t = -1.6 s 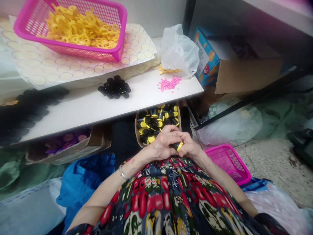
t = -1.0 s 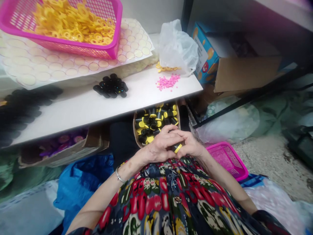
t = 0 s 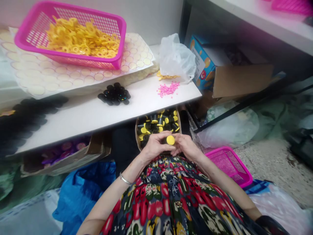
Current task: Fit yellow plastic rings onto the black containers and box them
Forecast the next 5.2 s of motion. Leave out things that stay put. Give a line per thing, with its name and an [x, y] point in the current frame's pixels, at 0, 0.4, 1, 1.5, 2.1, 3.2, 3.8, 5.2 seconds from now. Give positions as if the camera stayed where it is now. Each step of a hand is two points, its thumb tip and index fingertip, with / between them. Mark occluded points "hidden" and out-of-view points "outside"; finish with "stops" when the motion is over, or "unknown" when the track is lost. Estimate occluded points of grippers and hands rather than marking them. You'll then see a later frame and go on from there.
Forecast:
black container with yellow top: [170, 140] [165, 138] [166, 139] [173, 147] [169, 148] [167, 141] [164, 145] hidden
left hand: [174, 149]/[174, 137] [165, 143]/[168, 134] [168, 144]/[170, 137] [173, 155]/[176, 145] [167, 136]/[169, 144] [170, 153]/[170, 136] [170, 153]/[166, 142] [131, 99]/[130, 100]
right hand: [176, 136]/[168, 137] [169, 136]/[164, 137] [171, 143]/[166, 134] [173, 155]/[169, 142] [170, 158]/[168, 141] [166, 153]/[167, 134] [162, 153]/[162, 141] [180, 111]/[179, 111]

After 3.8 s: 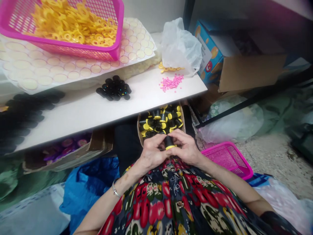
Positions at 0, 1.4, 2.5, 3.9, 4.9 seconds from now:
small black container: [127, 97] [127, 97] [127, 98] [155, 97] [156, 96]
left hand: [176, 151]/[171, 140] [132, 93]/[131, 94] [131, 95]/[128, 97] [155, 96]/[154, 98] [156, 96]/[154, 95]
right hand: [168, 151]/[167, 138] [185, 106]/[184, 107] [180, 88]/[178, 90] [154, 90]/[154, 95] [161, 72]/[159, 74]

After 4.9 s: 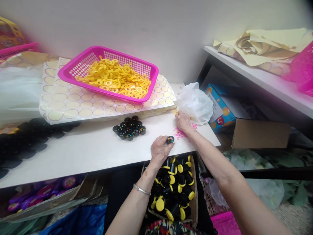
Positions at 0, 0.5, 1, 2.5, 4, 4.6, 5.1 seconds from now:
small black container: [170, 140] [170, 140] [168, 140] [165, 143] [175, 156] [187, 179] [183, 185]
yellow plastic ring with tab: hidden hidden [180, 116] [164, 138] [177, 154] [191, 185] [184, 180]
left hand: [173, 144]/[170, 142] [172, 144]/[170, 143] [170, 143]/[169, 143] [165, 141]/[165, 143] [179, 161]/[179, 153] [189, 186]/[188, 166] [191, 193]/[187, 174]
right hand: [179, 119]/[176, 119] [181, 116]/[181, 115] [183, 117]/[183, 116] [166, 143]/[166, 145] [179, 154]/[177, 151] [188, 191]/[184, 167] [184, 184]/[182, 175]

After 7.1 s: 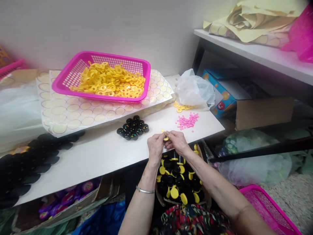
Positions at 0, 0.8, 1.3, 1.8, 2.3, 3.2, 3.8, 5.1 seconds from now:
small black container: [165, 140] [165, 141] [190, 170] [202, 186] [184, 154] [163, 140] [164, 139] [165, 138]
yellow plastic ring with tab: [166, 138] [166, 140] [194, 169] [207, 188] [192, 155] [165, 135] [169, 137] [169, 134]
left hand: [165, 133]/[166, 136] [172, 144]/[168, 137] [200, 180]/[196, 165] [213, 200]/[210, 185] [191, 159]/[187, 150] [168, 144]/[165, 140] [168, 143]/[166, 139] [170, 142]/[166, 137]
right hand: [165, 132]/[165, 137] [166, 135]/[168, 139] [198, 151]/[190, 161] [206, 167]/[200, 175] [190, 138]/[184, 151] [167, 135]/[165, 134] [171, 127]/[169, 130] [171, 134]/[170, 133]

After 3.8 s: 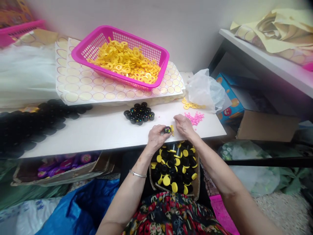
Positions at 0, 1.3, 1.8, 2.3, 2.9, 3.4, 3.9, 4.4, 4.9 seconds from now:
yellow plastic ring with tab: [172, 129] [173, 126] [167, 128] [169, 130] [171, 125] [180, 128] [186, 128] stops
left hand: [170, 134]/[169, 130] [172, 134]/[169, 129] [168, 133]/[169, 130] [169, 125]/[170, 129] [166, 124]/[168, 127] [173, 134]/[170, 128] stops
right hand: [176, 120]/[173, 122] [174, 127]/[173, 125] [169, 131]/[167, 130] [167, 130]/[167, 130] [168, 127]/[167, 126] [179, 130]/[179, 128] [174, 134]/[171, 136] [174, 133]/[173, 137] [196, 129]/[194, 130]

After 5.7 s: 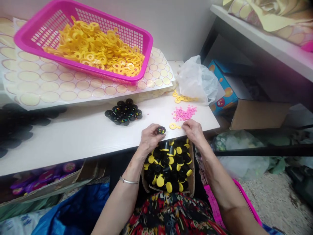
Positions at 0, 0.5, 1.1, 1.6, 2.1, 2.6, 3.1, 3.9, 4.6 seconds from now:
yellow plastic ring with tab: [174, 127] hidden hidden hidden [170, 127] [171, 127] [163, 130] [166, 129] [163, 132]
left hand: [165, 135]/[163, 130] [164, 135]/[163, 131] [162, 136]/[163, 131] [162, 135]/[163, 134] [165, 136]/[164, 132] [166, 136]/[163, 130] [156, 130]/[159, 127] [163, 129]/[165, 129] [162, 127]/[164, 129]
right hand: [184, 125]/[183, 128] [164, 130]/[163, 133] [162, 130]/[162, 133] [162, 131]/[159, 133] [173, 126]/[171, 127] [170, 128]/[173, 127] [162, 133]/[164, 131] [163, 128]/[162, 129] [161, 126]/[163, 129]

